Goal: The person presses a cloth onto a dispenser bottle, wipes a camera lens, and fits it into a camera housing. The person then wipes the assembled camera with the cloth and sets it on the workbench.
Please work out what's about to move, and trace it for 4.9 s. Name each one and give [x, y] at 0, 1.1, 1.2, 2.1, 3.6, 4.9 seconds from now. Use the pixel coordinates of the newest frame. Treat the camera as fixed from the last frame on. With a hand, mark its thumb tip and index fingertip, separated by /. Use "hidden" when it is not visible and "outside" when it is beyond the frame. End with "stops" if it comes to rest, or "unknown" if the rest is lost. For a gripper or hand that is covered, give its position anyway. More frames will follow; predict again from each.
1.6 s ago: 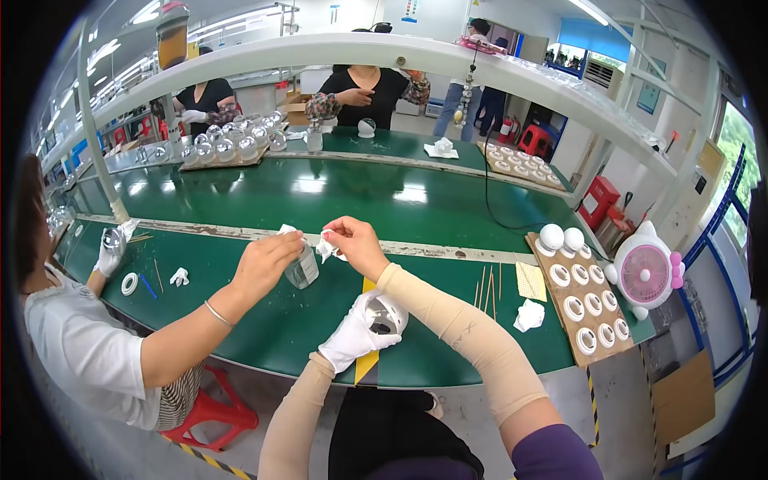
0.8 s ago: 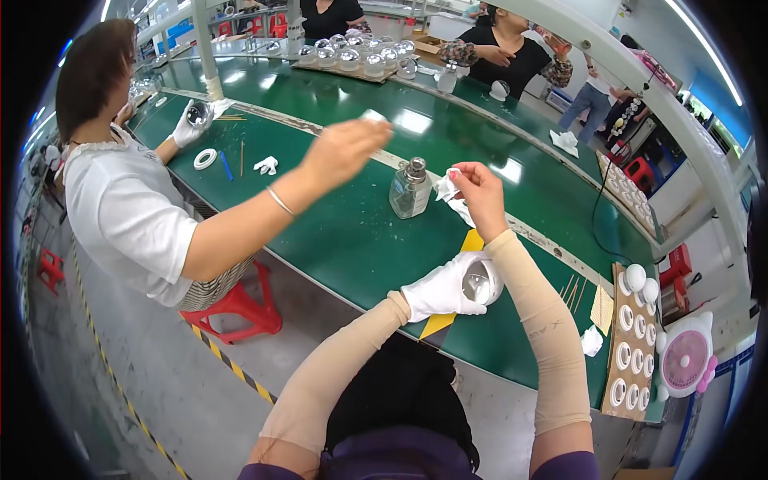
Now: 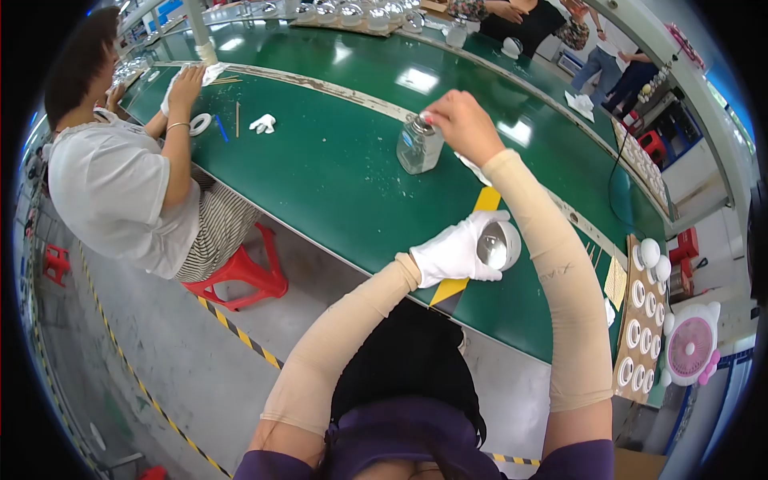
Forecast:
white wiping cloth: [427, 118] [504, 226] [504, 232] [508, 238] [506, 251] [503, 238]
right hand: [428, 119]/[428, 115] [501, 231]/[505, 229] [503, 238]/[504, 235] [498, 246]/[509, 235] [501, 255]/[509, 251] [495, 246]/[509, 237]

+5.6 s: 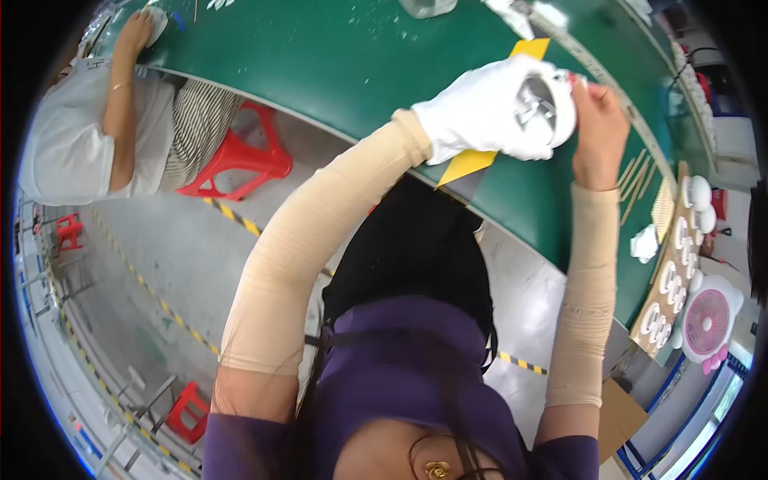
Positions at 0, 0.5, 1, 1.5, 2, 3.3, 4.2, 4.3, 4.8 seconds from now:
white wiping cloth: [566, 82] [579, 172] [556, 139] [529, 134] [537, 99] [540, 127] [576, 98] [592, 117] [541, 115]
left hand: [542, 156]/[548, 76] [526, 169]/[539, 59] [537, 154]/[551, 73] [537, 156]/[549, 76] [542, 152]/[545, 67] [548, 157]/[548, 73] [540, 157]/[544, 68] [538, 155]/[541, 68] [544, 151]/[544, 75]
right hand: [573, 82]/[571, 86] [586, 171]/[588, 163] [542, 130]/[554, 128] [532, 129]/[543, 126] [546, 101]/[555, 100] [539, 129]/[552, 114] [580, 96]/[573, 98] [597, 118]/[589, 118] [525, 114]/[545, 113]

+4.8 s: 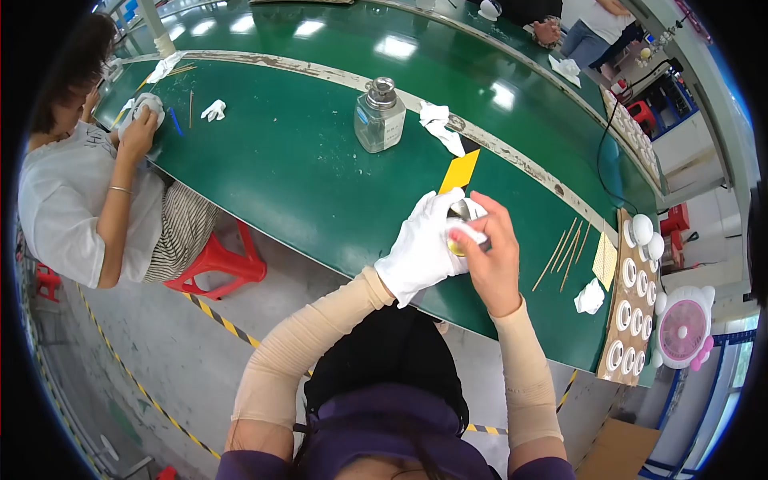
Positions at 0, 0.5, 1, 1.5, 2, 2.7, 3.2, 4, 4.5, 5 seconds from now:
white wiping cloth: [463, 233] [467, 203] [487, 230] [479, 229] [481, 229] [482, 229] [480, 229] [509, 210] [498, 200] [500, 220]
right hand: [451, 235]/[467, 230] [457, 211]/[471, 206] [480, 237]/[490, 233] [470, 242]/[479, 238] [469, 242]/[478, 237] [468, 243]/[478, 235] [467, 245]/[479, 240] [505, 215]/[505, 214] [491, 199]/[490, 204] [497, 226]/[493, 225]

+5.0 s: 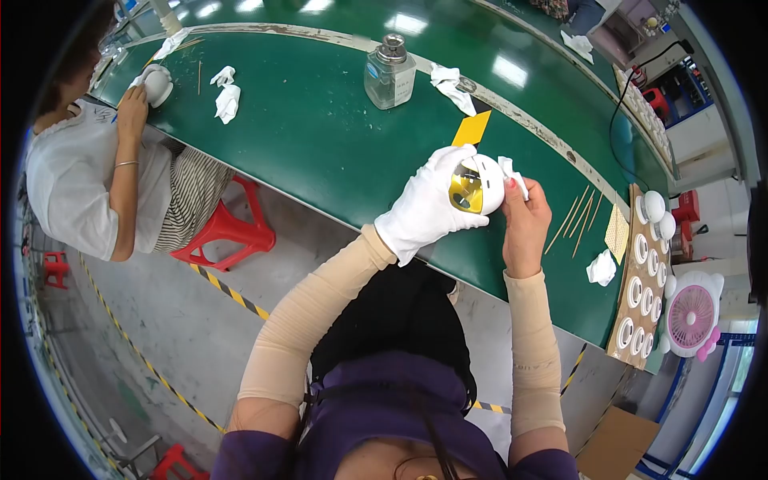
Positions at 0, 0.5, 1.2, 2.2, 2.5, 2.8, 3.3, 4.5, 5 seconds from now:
white wiping cloth: [512, 175] [475, 189] [533, 178] [511, 161] [545, 189] [534, 123] [393, 27] [384, 40] [387, 41]
left hand: [481, 225]/[467, 147] [476, 223]/[458, 151] [470, 214]/[488, 151] [479, 219]/[482, 160] [453, 224]/[450, 131] [469, 225]/[479, 147] [477, 226]/[487, 159] [483, 233]/[489, 169] [485, 233]/[493, 166]
right hand: [510, 180]/[505, 180] [471, 207]/[475, 195] [531, 170]/[525, 170] [509, 161]/[500, 155] [551, 189]/[545, 183] [533, 115]/[529, 110] [402, 30]/[404, 27] [380, 63]/[382, 59] [380, 57]/[384, 57]

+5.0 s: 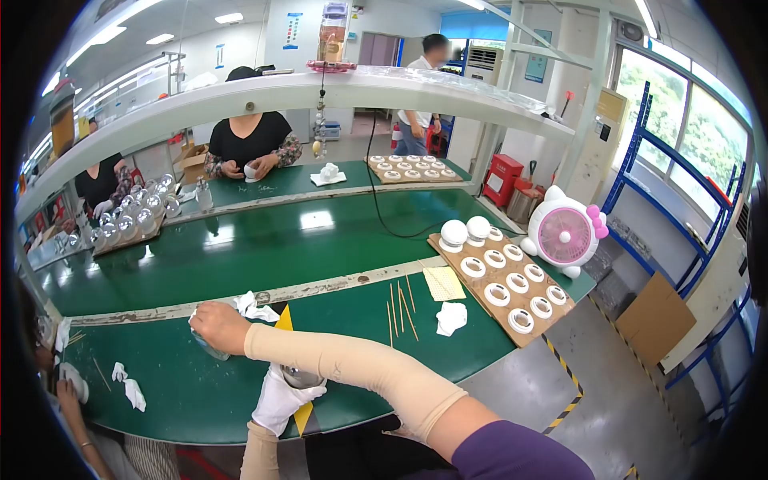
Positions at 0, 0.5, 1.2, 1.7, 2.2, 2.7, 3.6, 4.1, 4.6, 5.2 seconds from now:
white wiping cloth: [194, 316] [303, 371] [294, 364] [293, 358] [297, 362] [304, 360] [304, 369] [295, 359] [297, 357] [311, 367]
left hand: [327, 390]/[299, 349] [313, 386]/[289, 344] [314, 381]/[292, 343] [326, 383]/[292, 345] [324, 383]/[293, 348] [325, 384]/[289, 347] [319, 386]/[290, 347] [323, 383]/[291, 345] [326, 383]/[286, 340] [317, 379]/[306, 350]
right hand: [197, 329]/[200, 327] [316, 392]/[301, 383] [289, 374]/[285, 349] [285, 364]/[286, 353] [297, 374]/[285, 351] [295, 370]/[288, 349] [294, 388]/[294, 345] [290, 359]/[290, 347] [296, 353]/[292, 341] [302, 379]/[302, 338]

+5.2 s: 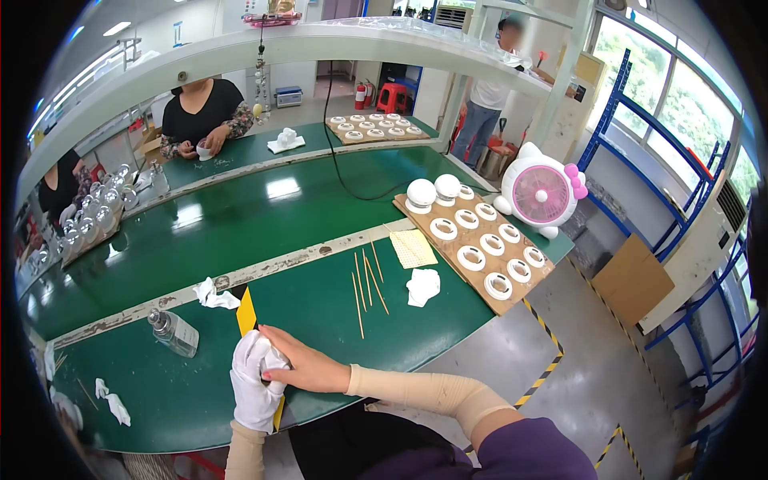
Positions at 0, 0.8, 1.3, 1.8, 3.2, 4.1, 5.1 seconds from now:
white dome camera with glossy lens cover: [269, 359] [261, 361] [258, 363] [255, 366] [263, 356] stops
white wiping cloth: [275, 358] [268, 349] [265, 350] [262, 351] [276, 330] [251, 352] [261, 358]
right hand: [266, 374]/[262, 326] [610, 472]/[624, 467] unknown

